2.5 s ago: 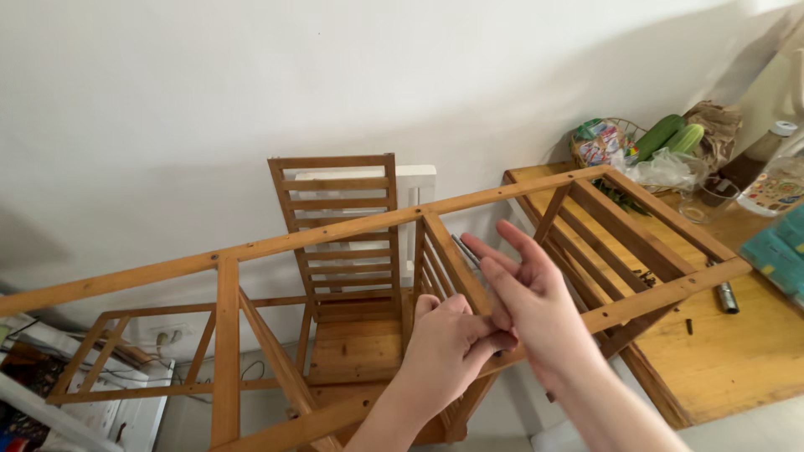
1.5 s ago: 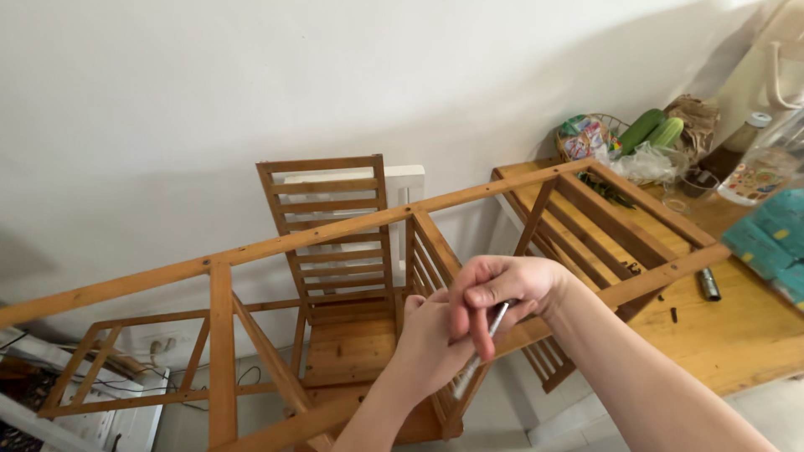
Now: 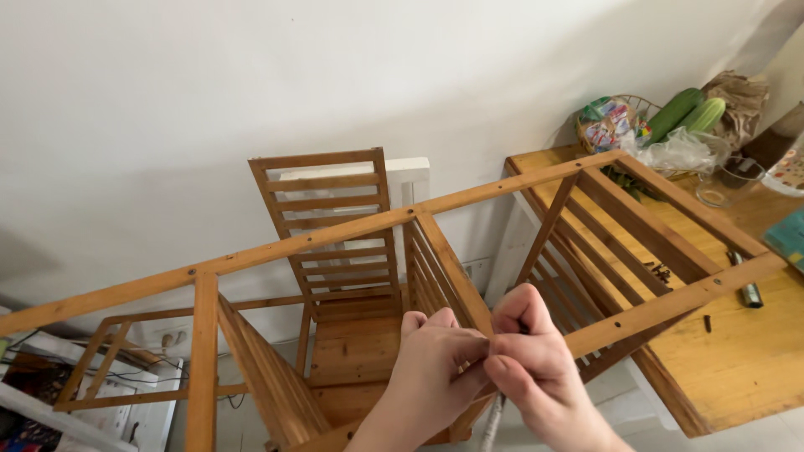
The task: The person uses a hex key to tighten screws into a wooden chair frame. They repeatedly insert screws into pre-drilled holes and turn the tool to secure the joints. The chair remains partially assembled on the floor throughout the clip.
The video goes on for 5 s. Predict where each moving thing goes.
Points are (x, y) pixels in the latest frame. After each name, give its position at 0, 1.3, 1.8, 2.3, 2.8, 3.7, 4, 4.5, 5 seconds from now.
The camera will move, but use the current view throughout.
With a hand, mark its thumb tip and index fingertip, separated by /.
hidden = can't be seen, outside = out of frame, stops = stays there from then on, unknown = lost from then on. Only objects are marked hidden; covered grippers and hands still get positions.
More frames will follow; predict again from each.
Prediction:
wooden slatted rack frame: (446, 261) (444, 259) (442, 264) (443, 257) (437, 250) (433, 247) (434, 258) (435, 262) (442, 266)
metal hex key wrench: (496, 408) (499, 323) (505, 332) (479, 301) (428, 279) (412, 292) (419, 347) (423, 365) (506, 337)
left hand: (504, 369)/(497, 371) (509, 369)/(494, 357) (514, 365)/(504, 350) (504, 370)/(504, 360) (503, 353)/(492, 349) (498, 363)/(498, 358) (489, 363)/(483, 354) (490, 352)/(485, 346) (500, 360)/(504, 357)
right hand: (490, 365)/(498, 375) (524, 343)/(512, 311) (540, 336)/(501, 312) (492, 338)/(493, 352) (479, 304)/(502, 330) (429, 314)/(436, 304) (430, 351)/(421, 341) (440, 363)/(443, 357) (491, 379)/(486, 303)

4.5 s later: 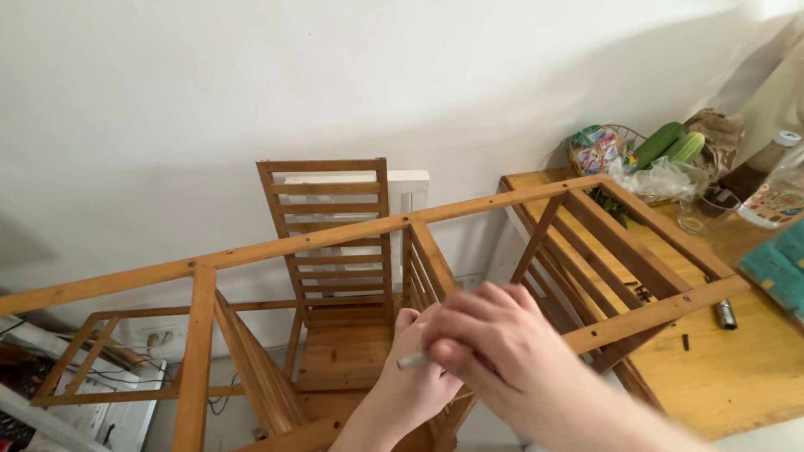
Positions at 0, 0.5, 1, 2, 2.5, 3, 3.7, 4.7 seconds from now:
wooden slatted rack frame: (435, 264) (441, 267) (436, 264) (440, 268) (440, 270) (450, 293) stops
metal hex key wrench: (420, 359) (499, 336) (533, 348) (509, 318) (541, 299) (540, 318) (521, 341) (505, 353)
left hand: (483, 351)/(478, 346) (492, 359)/(496, 356) (502, 365)/(492, 363) (498, 364)/(484, 338) (486, 382)/(460, 354) (491, 429)/(461, 399) (503, 414)/(476, 377) (504, 414)/(474, 379)
right hand: (438, 354)/(441, 350) (484, 374)/(482, 302) (537, 374)/(487, 345) (482, 323)/(497, 317) (517, 299)/(530, 294) (513, 318)/(528, 321) (499, 346)/(513, 339) (484, 352)/(502, 349)

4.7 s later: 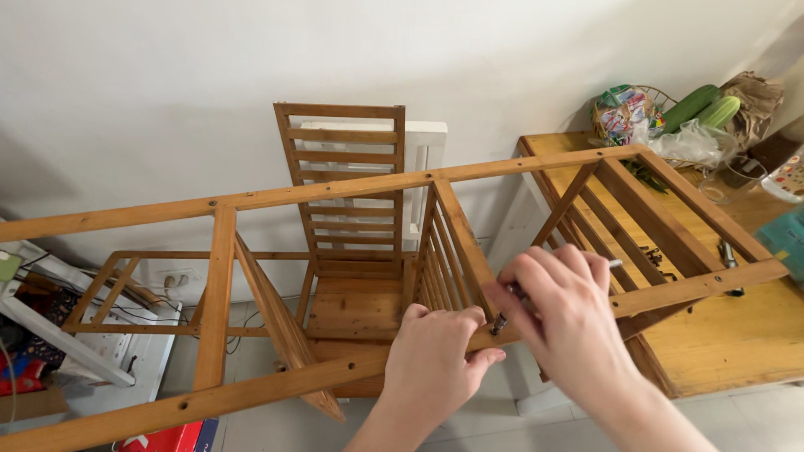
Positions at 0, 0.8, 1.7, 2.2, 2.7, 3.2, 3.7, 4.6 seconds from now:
wooden slatted rack frame: (465, 245) (473, 243) (479, 249) (461, 220) (462, 233) (464, 234) (465, 255) (462, 281)
metal hex key wrench: (513, 295) (521, 313) (527, 290) (477, 262) (473, 301) (496, 303) (707, 200) outside
left hand: (505, 358)/(479, 325) (510, 366)/(488, 342) (513, 344)/(509, 329) (490, 358)/(489, 293) (484, 357)/(494, 329) (491, 356)/(491, 323) (499, 357)/(483, 325) (480, 395)/(454, 358)
right hand: (491, 294)/(511, 291) (497, 320)/(515, 318) (540, 267)/(532, 215) (493, 280)/(466, 250) (503, 304)/(456, 295) (504, 272)/(489, 292) (745, 151)/(698, 163) outside/(796, 269)

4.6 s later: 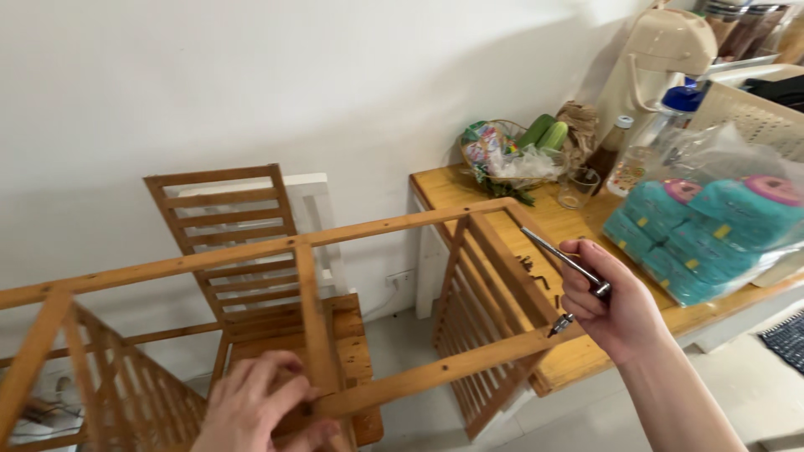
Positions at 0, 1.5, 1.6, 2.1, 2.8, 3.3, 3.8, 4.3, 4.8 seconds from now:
wooden slatted rack frame: (314, 314) (305, 304) (305, 304) (304, 302) (297, 303) (308, 299) (278, 312) (292, 307) (292, 310)
metal hex key wrench: (580, 271) (547, 275) (549, 271) (524, 289) (517, 294) (555, 307) (550, 307) (542, 293) (563, 279)
left hand: (336, 424)/(314, 392) (547, 351)/(525, 338) (546, 351)/(524, 338) (543, 346)/(522, 330) (528, 348)/(519, 326) (533, 351)/(522, 331) (503, 333)/(496, 335) (523, 348)/(491, 347) (536, 348)/(504, 332)
right hand: (592, 246)/(567, 251) (552, 254)/(532, 263) (553, 246)/(532, 258) (533, 266)/(514, 281) (518, 277)/(504, 292) (553, 279)/(549, 317) (544, 253)/(548, 288) (512, 310)/(542, 292) (526, 293)/(524, 273)

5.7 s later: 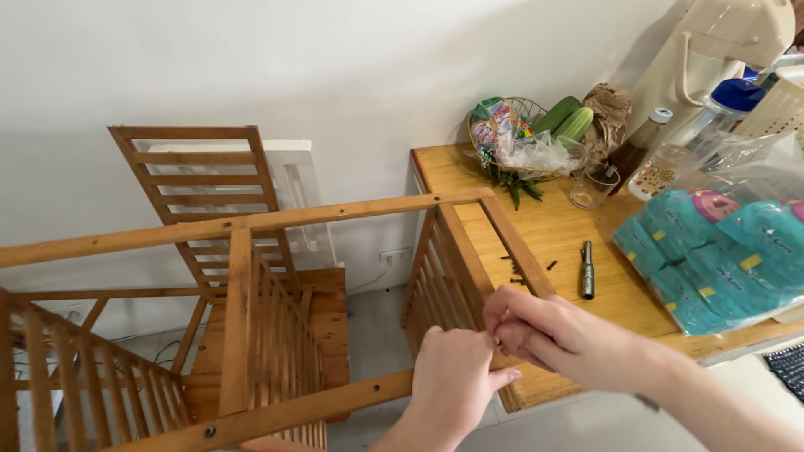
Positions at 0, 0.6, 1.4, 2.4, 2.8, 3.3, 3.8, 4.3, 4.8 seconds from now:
wooden slatted rack frame: (237, 314) (247, 315) (229, 305) (134, 239) (166, 239) (179, 233) (180, 230) (177, 230) (112, 241)
metal hex key wrench: (540, 342) (538, 292) (397, 277) (84, 223) (90, 234) (63, 245) (51, 235) (79, 238) (89, 229)
left hand: (520, 381)/(485, 366) (508, 362)/(491, 350) (29, 350)/outside (113, 319)/(94, 290) (107, 319)/(116, 299) (107, 318)/(105, 294) (101, 315)/(104, 298) (77, 297)/(95, 306) (55, 236)/(67, 231)
right hand: (509, 335)/(493, 332) (550, 218)/(537, 224) (407, 213)/(396, 221) (23, 150)/(31, 161) (30, 162)/(34, 177) outside/(3, 180) outside outside/(14, 176) outside/(14, 188)

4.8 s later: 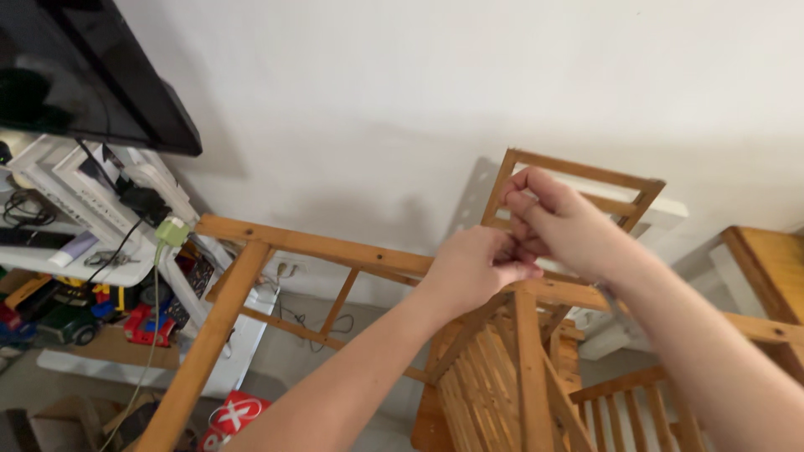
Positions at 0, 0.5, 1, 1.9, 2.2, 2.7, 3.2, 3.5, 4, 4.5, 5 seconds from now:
wooden slatted rack frame: (590, 298) (596, 309) (696, 336) (600, 303) (698, 319) (693, 322) (584, 304) (593, 304) stops
metal hex key wrench: (601, 289) (603, 291) (502, 275) (543, 236) (539, 222) (540, 234) (539, 230) (539, 221) (543, 240) (524, 267) (525, 277)
left hand: (533, 272)/(528, 264) (517, 285)/(516, 271) (517, 291)/(515, 283) (533, 265)/(532, 267) (527, 268)/(528, 268) (532, 278)/(526, 274) (520, 277)/(517, 272) (505, 258)/(520, 236) (442, 167)/(469, 179) (507, 194)/(476, 206) (499, 214)/(484, 221)
right hand: (509, 197)/(504, 208) (476, 228)/(469, 241) (515, 273)/(528, 243) (526, 226)/(537, 221) (574, 195)/(607, 171) (523, 212)/(568, 167) (509, 220)/(504, 169) (512, 223)/(500, 170) (518, 257)/(480, 186) (488, 231)/(488, 238) (502, 213)/(500, 220)

